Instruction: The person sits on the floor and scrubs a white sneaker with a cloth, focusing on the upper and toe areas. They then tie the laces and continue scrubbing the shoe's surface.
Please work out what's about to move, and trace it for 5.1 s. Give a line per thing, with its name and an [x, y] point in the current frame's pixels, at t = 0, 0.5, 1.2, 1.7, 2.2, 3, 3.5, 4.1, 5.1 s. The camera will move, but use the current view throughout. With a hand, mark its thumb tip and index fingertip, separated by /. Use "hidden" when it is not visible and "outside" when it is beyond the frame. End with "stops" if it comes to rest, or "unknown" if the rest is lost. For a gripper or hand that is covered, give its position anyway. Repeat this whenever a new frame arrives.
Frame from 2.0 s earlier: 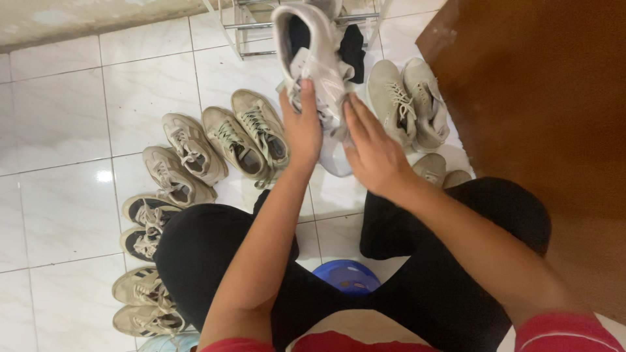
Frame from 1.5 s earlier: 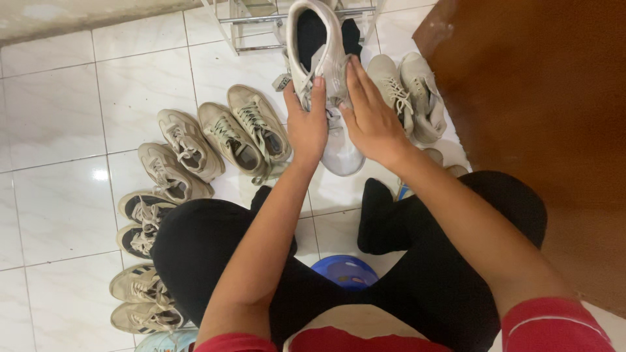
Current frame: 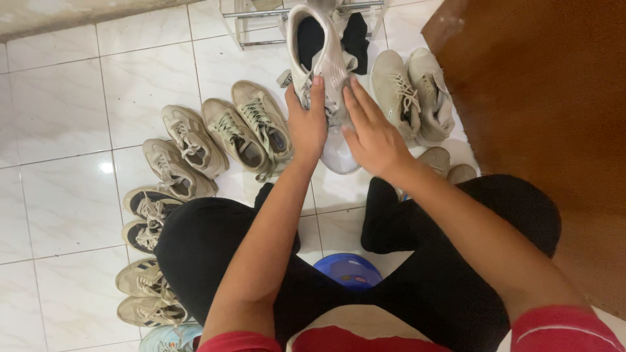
white sneaker: [326, 82] [322, 78] [324, 85] [354, 100] [333, 82] [339, 85] [338, 89] [337, 62] [325, 58]
grey cloth: [344, 103] [349, 101] [356, 116] [374, 60] [356, 101] [360, 102] [358, 105] [387, 90] [366, 86]
left hand: [317, 80]/[300, 80] [317, 78]/[289, 74] [329, 91]/[308, 79] [357, 117]/[334, 87] [336, 96]/[308, 69] [342, 104]/[318, 75] [342, 105]/[315, 80] [331, 91]/[322, 94] [330, 89]/[317, 83]
right hand: [344, 131]/[348, 88] [351, 127]/[357, 87] [353, 133]/[358, 95] [367, 90]/[384, 45] [355, 131]/[363, 88] [359, 125]/[367, 83] [353, 133]/[361, 89] [369, 100]/[373, 76] [359, 107]/[372, 72]

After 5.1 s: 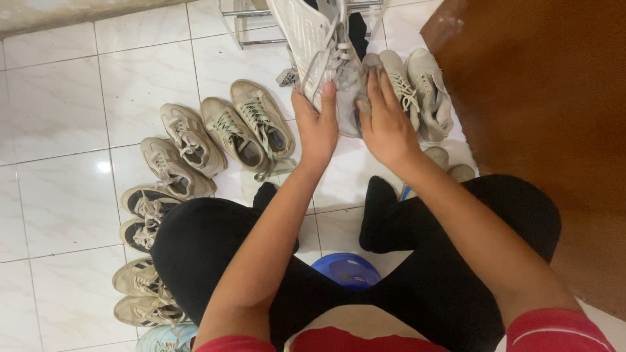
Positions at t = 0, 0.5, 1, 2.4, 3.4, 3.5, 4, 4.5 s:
white sneaker: [325, 54] [310, 54] [320, 52] [316, 49] stops
grey cloth: [366, 83] [340, 115] [360, 89] [364, 89] [347, 116] stops
left hand: [330, 86]/[317, 80] [312, 84]/[306, 90] [330, 91]/[322, 94] [312, 82]/[306, 81] [316, 87]/[308, 83] stops
right hand: [359, 104]/[372, 68] [356, 131]/[339, 111] [359, 98]/[374, 73] [369, 101]/[365, 77] [350, 140]/[345, 124] [351, 132]/[344, 115] [346, 134]/[342, 121] [343, 135]/[341, 123]

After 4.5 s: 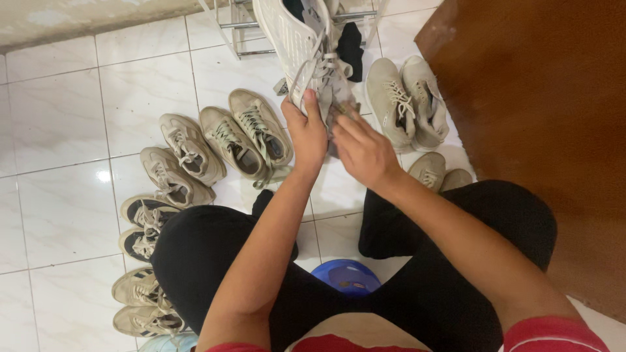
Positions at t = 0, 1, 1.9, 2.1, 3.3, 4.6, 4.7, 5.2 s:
white sneaker: [308, 59] [343, 68] [338, 70] [349, 71] [341, 66] [362, 79] [358, 75] [352, 74]
grey cloth: [338, 119] [369, 93] [366, 101] [383, 78] [374, 105] [395, 79] [390, 89] [385, 83]
left hand: [308, 93]/[303, 90] [330, 98]/[328, 99] [324, 97]/[325, 95] [334, 100]/[334, 93] [326, 93]/[327, 94] [341, 101]/[344, 97] [338, 99]/[340, 97] [336, 101]/[335, 100]
right hand: [338, 139]/[336, 127] [377, 99]/[376, 79] [375, 112]/[377, 90] [384, 86]/[385, 87] [379, 122]/[379, 100] [396, 89]/[389, 79] [390, 107]/[385, 99] [385, 97]/[380, 94]

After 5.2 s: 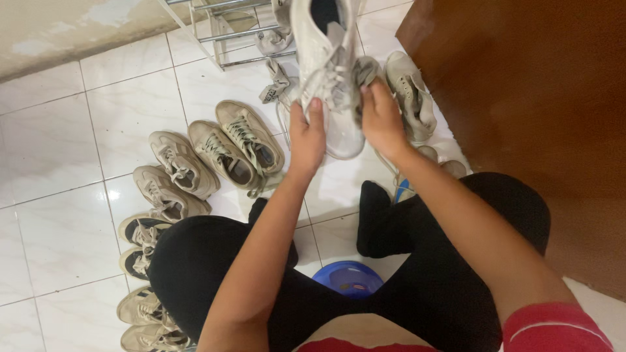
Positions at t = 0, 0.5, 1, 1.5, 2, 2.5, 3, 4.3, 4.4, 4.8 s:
white sneaker: [330, 72] [319, 69] [341, 78] [329, 73] [316, 69] [322, 68] [311, 68] [342, 124] [342, 128] [342, 140]
grey cloth: [364, 78] [354, 108] [374, 75] [364, 77] [348, 101] [326, 131] [346, 141] [364, 137] [361, 141] [366, 148]
left hand: [316, 101]/[317, 100] [307, 95]/[306, 90] [324, 104]/[325, 104] [316, 101]/[317, 98] [307, 98]/[306, 96] [314, 100]/[313, 103] [300, 97]/[299, 93] [332, 144]/[321, 133] [330, 143]/[323, 138] [332, 144]/[326, 139]
right hand: [366, 91]/[361, 89] [357, 125]/[355, 100] [373, 92]/[364, 82] [364, 93]/[360, 85] [351, 125]/[353, 96] [341, 143]/[331, 125] [360, 138]/[350, 128] [350, 145]/[354, 142] [350, 149]/[352, 145] [354, 159]/[359, 151]

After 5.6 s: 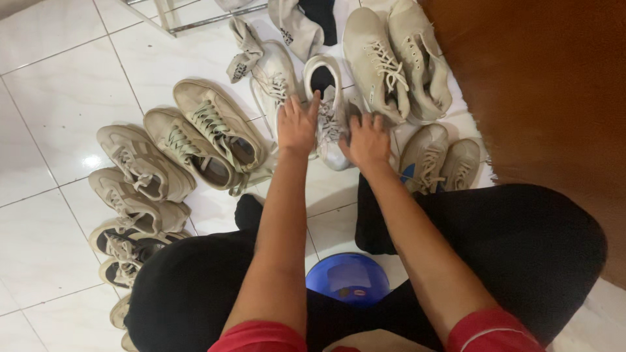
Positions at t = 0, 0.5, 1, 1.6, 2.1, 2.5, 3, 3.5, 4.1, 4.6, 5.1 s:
white sneaker: [328, 111] [324, 108] [320, 86] [331, 102] [339, 119] stops
grey cloth: [354, 111] [356, 115] [375, 128] [381, 128] [380, 152] stops
left hand: [311, 117]/[315, 90] [324, 117]/[332, 105] [319, 101]/[303, 98] [330, 121]/[320, 105] [340, 148]/[335, 133] [339, 145]/[333, 130] [331, 120]/[334, 124] [334, 127]/[338, 129] [343, 136]/[333, 132] [329, 134]/[320, 133] [333, 141]/[324, 117]
right hand: [343, 139]/[356, 121] [342, 133]/[349, 114] [334, 129]/[340, 121] [352, 126]/[362, 110] [354, 142]/[360, 140] [349, 125]/[357, 125] [345, 109]/[341, 85] [357, 136]/[348, 120] [359, 118]/[361, 115] [369, 125]/[375, 124] [366, 138]/[366, 115]

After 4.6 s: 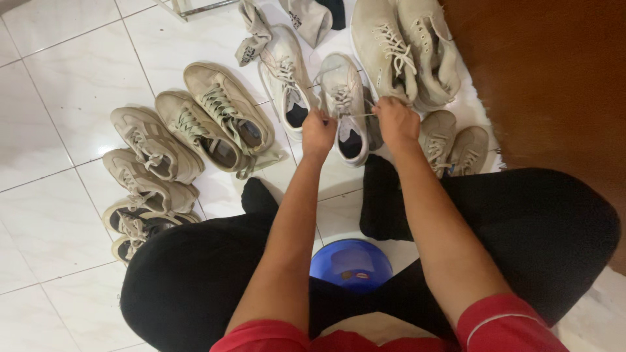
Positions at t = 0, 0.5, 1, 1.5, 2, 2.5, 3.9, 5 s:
white sneaker: [343, 107] [343, 107] [343, 107] [343, 107] [343, 107] [343, 107] [343, 107] [340, 93]
left hand: [332, 118]/[323, 117] [335, 124]/[327, 100] [330, 113]/[323, 119] [331, 101]/[337, 94] [341, 109]/[321, 102] [341, 115]/[315, 81] [327, 119]/[325, 117] [339, 128]/[331, 131]
right hand: [373, 109]/[380, 107] [370, 122]/[371, 98] [372, 103]/[379, 110] [360, 100]/[353, 96] [352, 106]/[350, 102] [345, 113]/[341, 109] [369, 112]/[377, 105] [360, 122]/[366, 114]

